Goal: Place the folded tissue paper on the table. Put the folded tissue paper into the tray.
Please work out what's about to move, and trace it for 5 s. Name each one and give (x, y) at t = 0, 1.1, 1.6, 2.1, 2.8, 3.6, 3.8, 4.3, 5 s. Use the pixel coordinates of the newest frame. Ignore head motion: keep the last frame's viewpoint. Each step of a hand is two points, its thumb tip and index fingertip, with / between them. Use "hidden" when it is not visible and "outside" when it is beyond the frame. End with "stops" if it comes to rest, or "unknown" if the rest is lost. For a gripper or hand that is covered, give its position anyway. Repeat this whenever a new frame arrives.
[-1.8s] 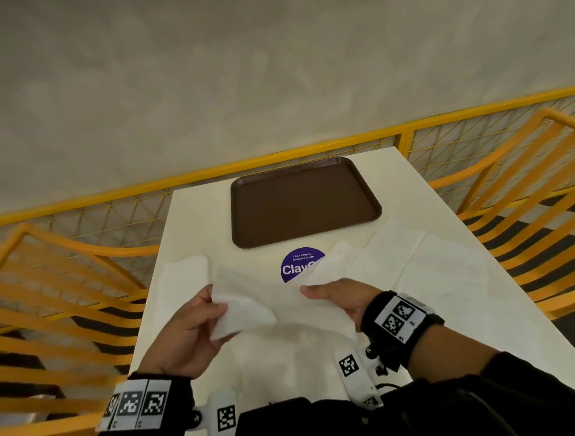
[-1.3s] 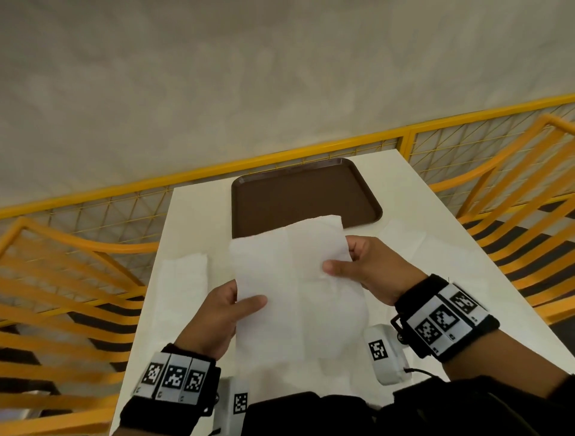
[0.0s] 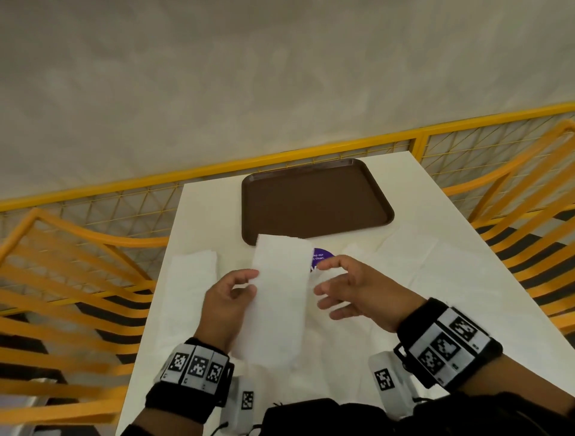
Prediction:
white tissue sheet: (277, 298) (198, 292) hidden hidden hidden hidden hidden hidden hidden
stack of folded white tissues: (189, 295) (194, 286) (210, 260) (228, 257) (225, 258) (226, 264) (227, 267) (227, 249) hidden
left hand: (253, 287)/(257, 274) (201, 305)/(180, 305) (214, 260)/(214, 259) (200, 275)/(192, 263) (217, 299)/(203, 279) (221, 305)/(211, 277) (225, 304)/(213, 281) (218, 290)/(197, 267) unknown
right hand: (321, 285)/(317, 270) (325, 304)/(323, 304) (260, 291)/(273, 292) (270, 271)/(273, 257) (257, 268)/(261, 250) (259, 283)/(246, 244) (257, 279)/(244, 249) (255, 257)/(255, 250) unknown

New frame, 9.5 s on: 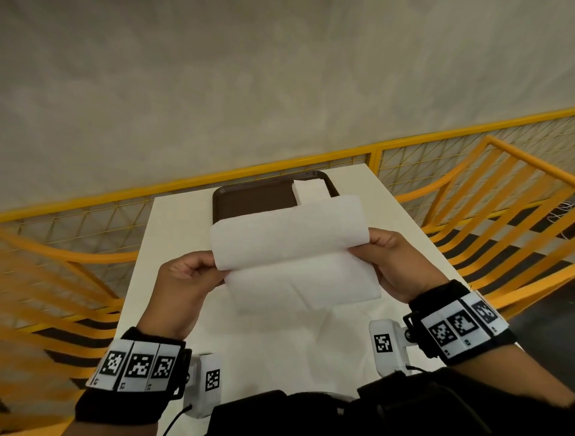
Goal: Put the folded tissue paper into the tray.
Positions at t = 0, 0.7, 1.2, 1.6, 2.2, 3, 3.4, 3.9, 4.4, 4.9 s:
white tissue sheet: (295, 252) (288, 288) (180, 287) (162, 287) (169, 282) (169, 282) (169, 282) (169, 282) (169, 282) hidden
white tissue sheet: hidden hidden hidden hidden (296, 339) (296, 339) (307, 333) (294, 291) (259, 283) (170, 286)
left hand: (239, 271)/(233, 263) (269, 301)/(266, 263) (156, 300)/(150, 300) (157, 303)/(132, 309) (178, 306)/(174, 288) (277, 334)/(264, 304) (286, 300)/(283, 297) (266, 259)/(257, 250) (239, 279)/(250, 282) (153, 274)/(146, 274)
right hand: (347, 245)/(333, 237) (318, 264)/(315, 267) (307, 303)/(299, 303) (312, 308)/(307, 310) (343, 361)/(319, 348) (349, 366)/(321, 342) (330, 339)/(329, 288) (306, 283)/(311, 284) (270, 323)/(260, 311) (309, 321)/(302, 320)

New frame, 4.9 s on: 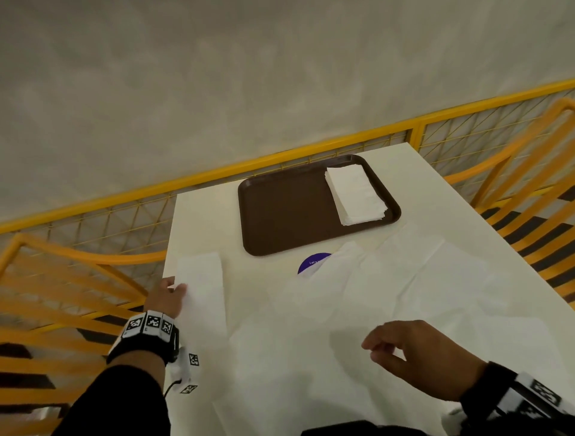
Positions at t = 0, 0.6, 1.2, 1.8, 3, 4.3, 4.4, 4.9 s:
white tissue sheet: (201, 298) (197, 304) (199, 312) (199, 312) (199, 312) hidden hidden hidden
white tissue sheet: hidden (297, 363) (323, 370) (336, 387) (350, 358) (200, 292) (201, 293) (201, 303)
left hand: (183, 285)/(175, 283) (186, 306)/(188, 287) (289, 387)/(270, 353) (306, 349)/(309, 348) (290, 367)/(292, 322) (183, 303)/(180, 295) (185, 300)/(182, 296) (217, 301)/(187, 301)
right hand: (371, 354)/(361, 351) (370, 352)/(362, 350) (383, 358)/(374, 354) (361, 393)/(347, 334) (388, 295)/(388, 316) (370, 339)/(361, 339) (373, 338)/(362, 337) (361, 370)/(353, 319)

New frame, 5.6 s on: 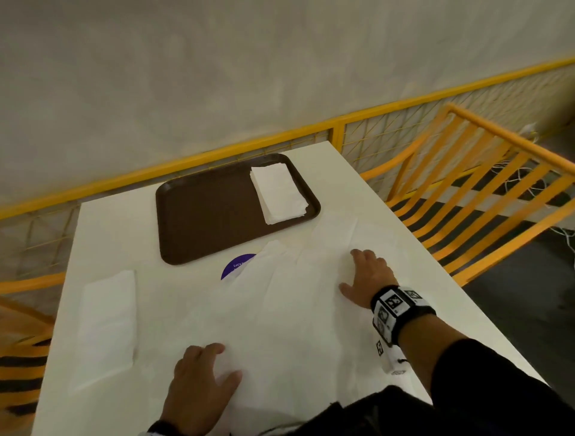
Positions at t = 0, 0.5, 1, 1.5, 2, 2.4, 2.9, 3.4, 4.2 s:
white tissue sheet: (319, 270) (309, 273) (286, 315) (269, 308) (252, 321) (231, 311) (117, 313) (102, 321) (99, 329)
left hand: (242, 368)/(226, 342) (245, 369)/(234, 344) (235, 309)/(216, 283) (231, 325)/(219, 288) (206, 323)/(200, 313) (231, 346)/(209, 303) (105, 314)/(99, 326) (85, 307)/(82, 316) (188, 311)/(175, 309)
right hand: (338, 284)/(352, 253) (335, 256)/(333, 256) (296, 259)/(291, 262) (300, 274)/(318, 235) (291, 282)/(292, 264) (268, 309)/(272, 311) (275, 308)/(268, 307) (295, 306)/(290, 308) (310, 372)/(305, 329)

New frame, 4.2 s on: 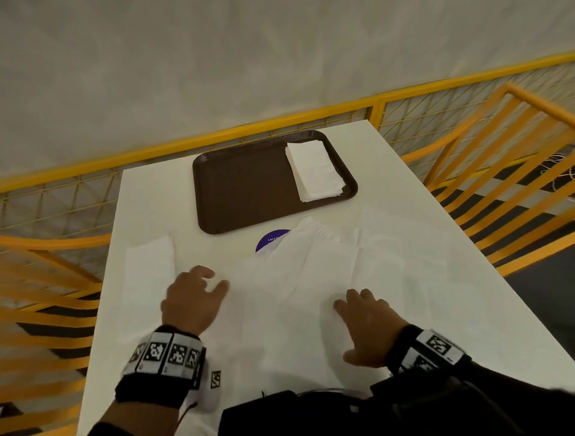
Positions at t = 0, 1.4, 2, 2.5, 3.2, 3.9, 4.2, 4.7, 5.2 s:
white tissue sheet: (310, 315) (310, 312) (285, 286) (177, 276) (151, 283) stops
white tissue sheet: hidden hidden hidden (290, 255) (290, 255) (297, 259) (318, 263) (322, 269) (326, 256)
left hand: (227, 279)/(213, 277) (256, 286)/(240, 252) (290, 352)/(272, 288) (153, 270)/(152, 274) (131, 283)/(121, 291) (280, 275)/(258, 266) (289, 264)/(285, 261) (304, 265)/(297, 266) (287, 248)/(277, 251)
right hand: (343, 349)/(338, 307) (357, 281)/(353, 258) (329, 284)/(328, 287) (330, 285)/(320, 283) (346, 295)/(338, 293) (362, 309)/(354, 310) (368, 301)/(360, 300) (381, 297)/(373, 297) (402, 336)/(391, 320)

